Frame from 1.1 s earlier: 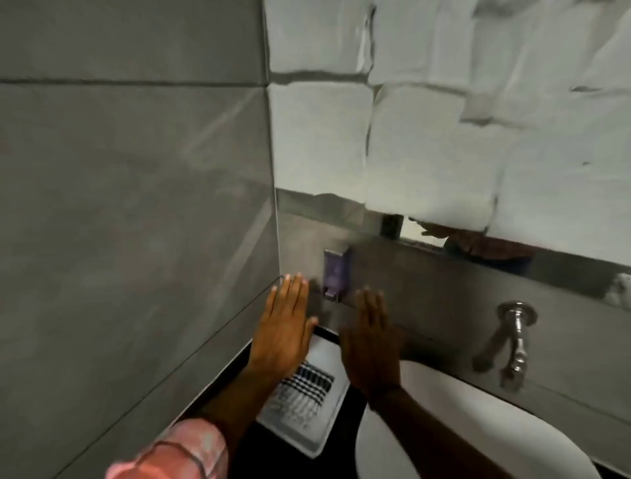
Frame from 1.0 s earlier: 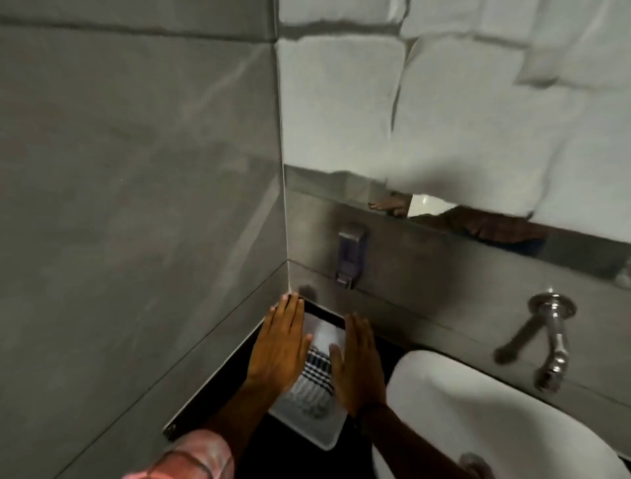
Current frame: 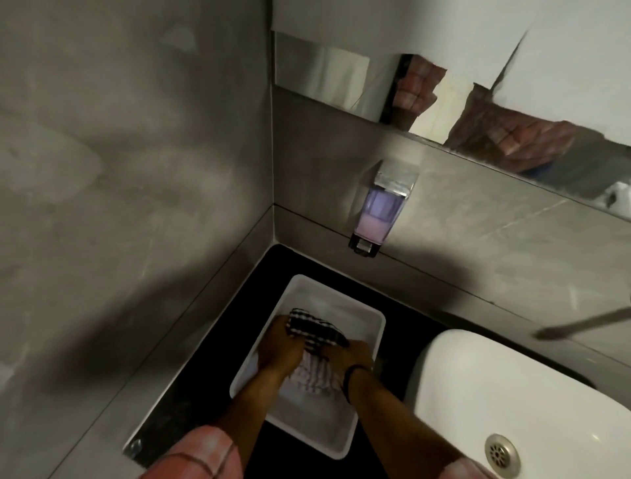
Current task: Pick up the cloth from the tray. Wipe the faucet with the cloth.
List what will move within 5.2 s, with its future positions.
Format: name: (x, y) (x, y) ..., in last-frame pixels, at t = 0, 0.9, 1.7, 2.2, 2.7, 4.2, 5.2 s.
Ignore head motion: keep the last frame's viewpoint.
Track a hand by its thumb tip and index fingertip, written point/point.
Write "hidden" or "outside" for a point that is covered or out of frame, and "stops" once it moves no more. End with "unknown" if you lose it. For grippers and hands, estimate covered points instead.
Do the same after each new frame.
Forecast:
black and white checked cloth: (314, 350) outside outside outside outside outside outside
left hand: (299, 330)/(311, 321) (481, 400)/(443, 367) (461, 403)/(429, 359) (477, 402)/(423, 362) (461, 387)/(421, 362) (460, 391)/(420, 372) (483, 392)/(438, 366)
right hand: (316, 347)/(327, 348) outside outside outside outside outside outside/(626, 317)

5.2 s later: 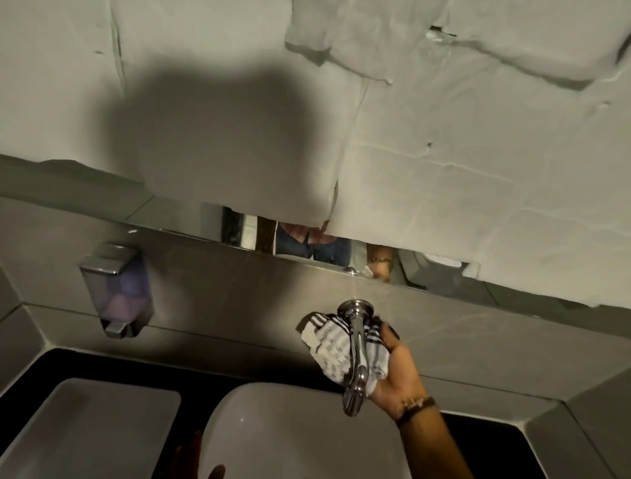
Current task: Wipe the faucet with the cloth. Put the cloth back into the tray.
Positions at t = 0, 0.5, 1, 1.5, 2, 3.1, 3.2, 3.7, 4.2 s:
black and white checked cloth: (341, 349) (352, 322) (354, 339) (348, 344) (350, 382) outside outside outside outside
left hand: (232, 443)/(203, 432) (239, 456)/(220, 418) (225, 453)/(202, 441) (219, 463)/(195, 433) (222, 458)/(196, 436) outside outside outside outside/(64, 451)
right hand: (373, 318)/(332, 330) (346, 325)/(353, 324) (343, 337)/(354, 347) (350, 330)/(360, 341) (354, 381)/(374, 363) outside/(266, 475) outside outside/(133, 475) (107, 471)/(122, 449)

